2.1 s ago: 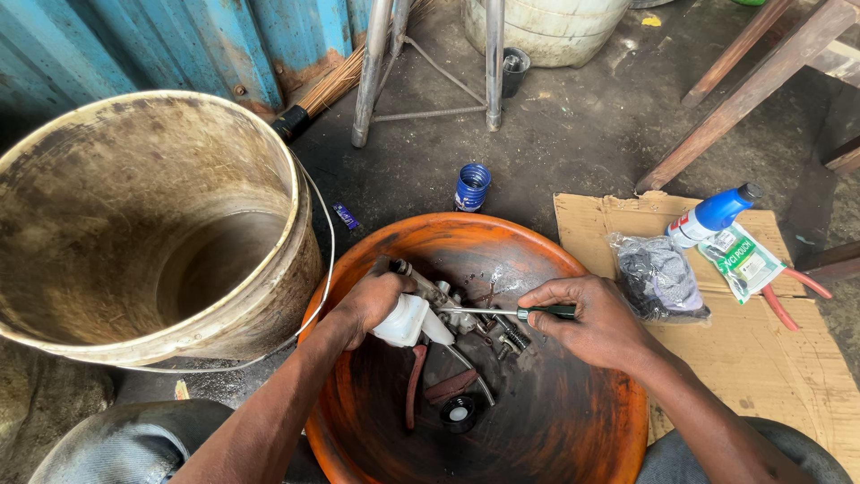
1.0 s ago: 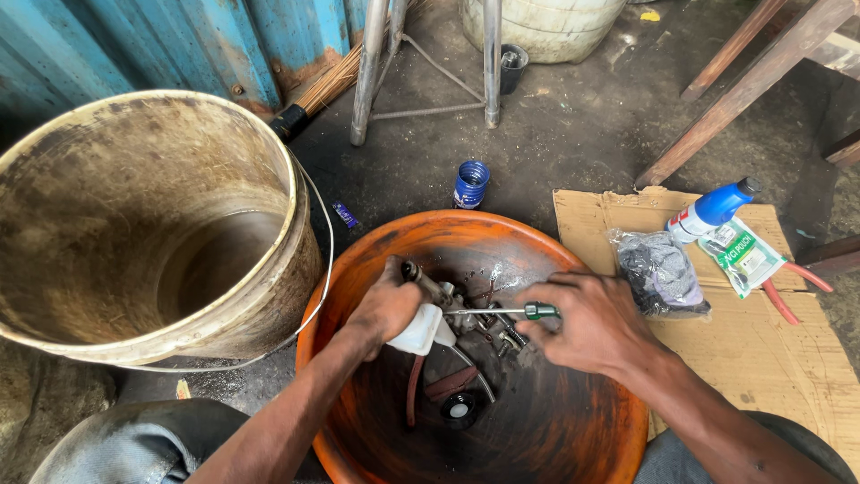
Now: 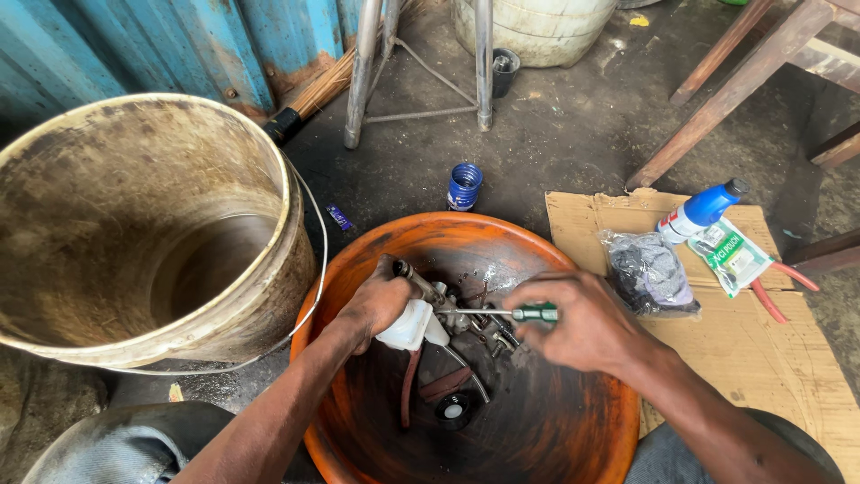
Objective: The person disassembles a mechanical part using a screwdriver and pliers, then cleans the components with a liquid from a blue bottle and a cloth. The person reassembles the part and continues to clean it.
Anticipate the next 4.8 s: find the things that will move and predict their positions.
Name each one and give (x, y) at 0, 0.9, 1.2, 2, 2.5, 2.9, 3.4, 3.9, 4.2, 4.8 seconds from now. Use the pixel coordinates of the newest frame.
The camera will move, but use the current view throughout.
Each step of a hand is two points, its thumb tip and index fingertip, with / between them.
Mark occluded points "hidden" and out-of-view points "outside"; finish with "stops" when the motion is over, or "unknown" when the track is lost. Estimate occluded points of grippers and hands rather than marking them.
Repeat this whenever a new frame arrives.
green-handled screwdriver: (513, 312) (515, 313) (515, 308) (518, 307) (537, 294) (541, 312) (533, 308) (520, 305) (532, 304) (528, 323)
right hand: (524, 326)/(507, 309) (531, 321)/(510, 297) (527, 316)/(518, 282) (536, 322)/(520, 311) (548, 310)/(538, 291) (561, 324)/(547, 311) (547, 317)/(526, 298) (551, 320)/(536, 313) (546, 315)/(536, 301) (552, 325)/(528, 317)

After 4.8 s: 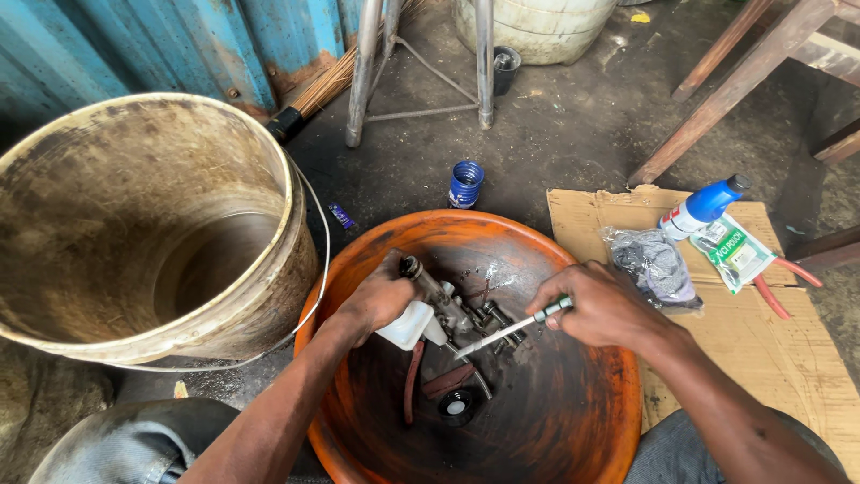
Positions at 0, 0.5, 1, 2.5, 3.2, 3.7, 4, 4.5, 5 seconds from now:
green-handled screwdriver: (529, 320) (530, 298) (467, 274) (473, 273) hidden hidden hidden hidden hidden
metal master cylinder body: (435, 294) (432, 292) (430, 288) (434, 297) (462, 311) (471, 305) (472, 314) stops
white plastic fluid reservoir: (410, 325) (409, 325) (408, 321) (399, 321) (427, 325) (434, 282) (429, 282) (423, 284) (420, 280)
left hand: (422, 293)/(401, 255) (418, 298)/(407, 262) (419, 295)/(388, 256) (418, 298)/(416, 262) (441, 341)/(445, 265) (456, 274)/(435, 263) (451, 282)/(436, 269) (451, 288)/(442, 274) (454, 287)/(443, 276)
right hand: (553, 322)/(530, 314) (546, 304)/(529, 293) (445, 325)/(462, 314) (475, 322)/(493, 309) (447, 329)/(442, 266) (453, 289)/(459, 274) (456, 296)/(459, 283) (462, 301)/(464, 288) (467, 298)/(470, 287)

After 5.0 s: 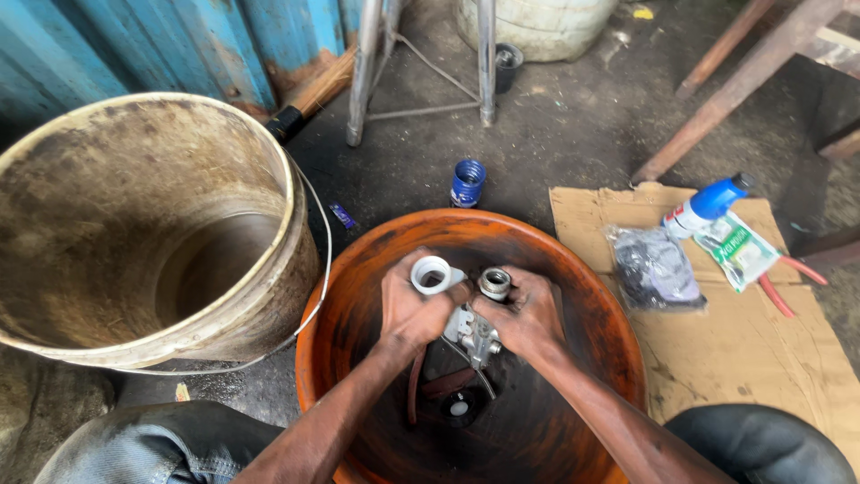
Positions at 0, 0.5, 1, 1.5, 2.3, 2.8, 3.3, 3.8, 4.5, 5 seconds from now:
metal master cylinder body: (485, 320) (485, 319) (483, 332) (476, 339) (530, 323) (510, 329) (503, 269) (608, 214) (618, 227) (557, 228)
white plastic fluid reservoir: (438, 286) (444, 284) (446, 283) (444, 278) (442, 271) (452, 323) stops
red-handled pliers: (781, 280) (781, 280) (781, 280) (781, 280) (781, 280) (781, 280) (781, 280) (781, 280) (814, 281) (810, 305)
left hand: (463, 289)/(451, 278) (461, 292)/(451, 280) (470, 283)/(459, 258) (486, 283)/(449, 248) (478, 273)/(463, 253) (489, 302)/(449, 273) (512, 293)/(499, 286) (618, 242)/(586, 207) (628, 252)/(612, 236) (567, 256)/(551, 242)
right hand: (474, 300)/(478, 289) (478, 307)/(482, 293) (475, 289)/(480, 288) (479, 278)/(474, 293) (541, 271)/(539, 267) (526, 281)/(512, 262) (552, 244)/(546, 233) (675, 246)/(699, 239) (753, 291)/(768, 285) (771, 258)/(785, 267)

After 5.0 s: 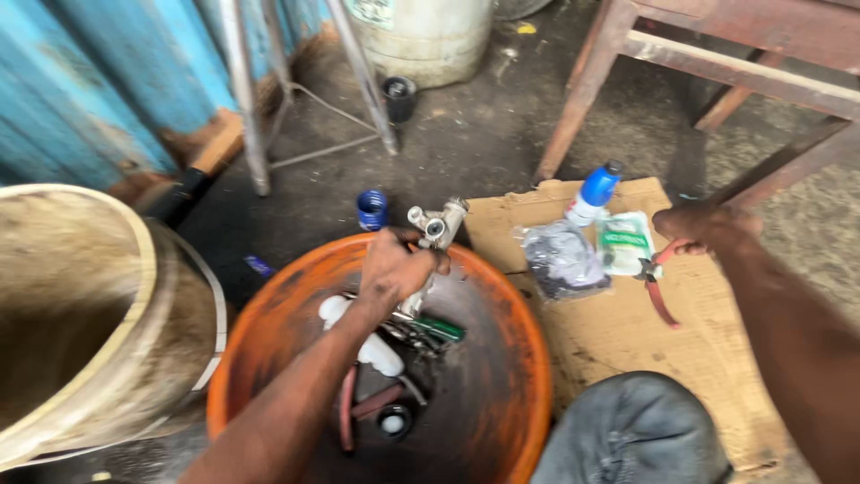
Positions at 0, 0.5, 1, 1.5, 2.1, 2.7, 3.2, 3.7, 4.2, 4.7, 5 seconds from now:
green-handled screwdriver: (423, 323) (423, 323) (423, 323) (395, 323) (407, 320) (382, 335) (342, 358) (412, 271) (380, 355) (376, 358) (336, 380)
metal master cylinder body: (431, 242) (334, 327) (325, 326) (296, 325) (301, 348) (297, 355) (297, 350) (303, 350) (276, 346) (280, 338) (264, 329)
red-handled pliers: (658, 273) (393, 297) (285, 384) (161, 418) stops
left hand: (442, 267)/(432, 256) (354, 330)/(351, 321) (332, 323)/(332, 317) (323, 326)/(291, 316) (289, 304)/(293, 326) (268, 301)/(312, 334) (252, 317)/(294, 324) (260, 313)/(305, 323) (230, 309)/(276, 315) (251, 301)/(286, 312) (235, 307)/(249, 319)
right hand: (645, 232)/(662, 238) (480, 266)/(488, 274) (409, 413)/(420, 374) (413, 343)/(405, 309) (417, 332)/(420, 331) (395, 346)/(396, 337) (358, 383)/(373, 367) (414, 286)/(427, 280) (406, 359)/(408, 349) (405, 360)/(399, 353) (366, 398)/(370, 378)

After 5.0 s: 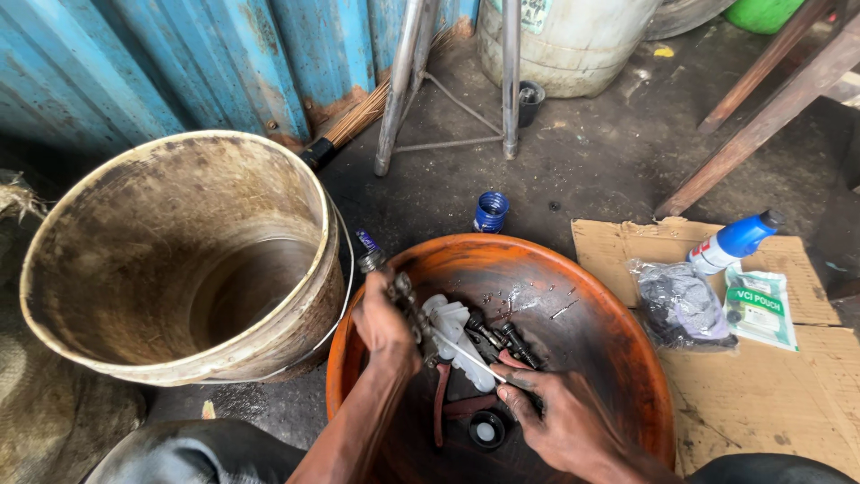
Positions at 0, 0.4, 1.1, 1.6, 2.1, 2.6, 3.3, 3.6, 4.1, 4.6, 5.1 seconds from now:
green-handled screwdriver: (486, 368) (484, 367) (500, 366) (507, 357) (570, 280) (546, 316) (530, 327) stops
metal master cylinder body: (403, 304) (400, 297) (411, 283) (403, 295) (421, 308) (427, 318) (437, 325) (445, 316) (431, 323) (445, 341) (436, 329)
red-handled pliers: (505, 360) (505, 360) (505, 360) (505, 360) (505, 360) (505, 360) (526, 367) (538, 353) (560, 359) (519, 377) (546, 369)
left hand: (384, 277)/(389, 291) (367, 264)/(386, 277) (396, 256)/(413, 270) (379, 258)/(397, 273) (404, 264)/(421, 284) (401, 271)/(431, 286) (401, 270)/(446, 277) (398, 265)/(451, 281) (404, 282)/(411, 288) (427, 297)/(427, 304) (405, 290)/(404, 292)
right hand: (498, 392)/(496, 373) (496, 389)/(491, 367) (501, 389)/(498, 368) (506, 377)/(499, 360) (560, 292)/(564, 288) (545, 318)/(539, 282) (539, 386)/(532, 369) (537, 385)/(530, 375) (524, 359)/(520, 368) (510, 408)/(515, 403) (541, 412)/(516, 392)

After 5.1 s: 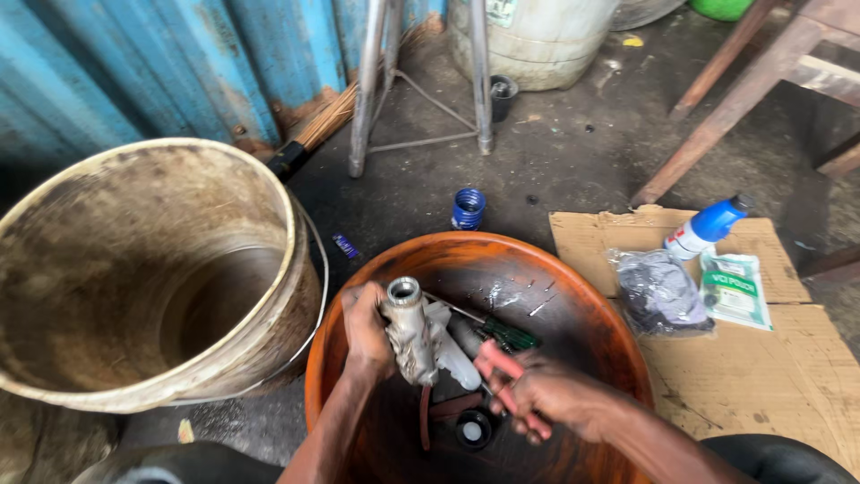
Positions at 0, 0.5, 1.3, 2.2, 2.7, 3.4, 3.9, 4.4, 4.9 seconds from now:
metal master cylinder body: (410, 331) (397, 326) (409, 330) (406, 328) (408, 330) (430, 313) (422, 320) (408, 328) (411, 290)
red-handled pliers: (500, 371) (490, 383) (484, 384) (477, 381) (475, 380) (485, 366) (490, 380) (466, 348) (476, 366)
left hand: (376, 292)/(376, 294) (371, 287)/(371, 291) (389, 292)/(385, 312) (383, 293)/(381, 312) (387, 293)/(388, 311) (397, 268)/(396, 270) (402, 262)/(389, 291) (424, 255)/(434, 289) (446, 268)/(401, 263)
right hand: (515, 409)/(490, 390) (521, 424)/(478, 402) (505, 433)/(467, 392) (516, 430)/(459, 394) (507, 430)/(458, 396) (506, 419)/(498, 402) (516, 419)/(492, 399) (516, 365)/(474, 348) (511, 432)/(461, 373)

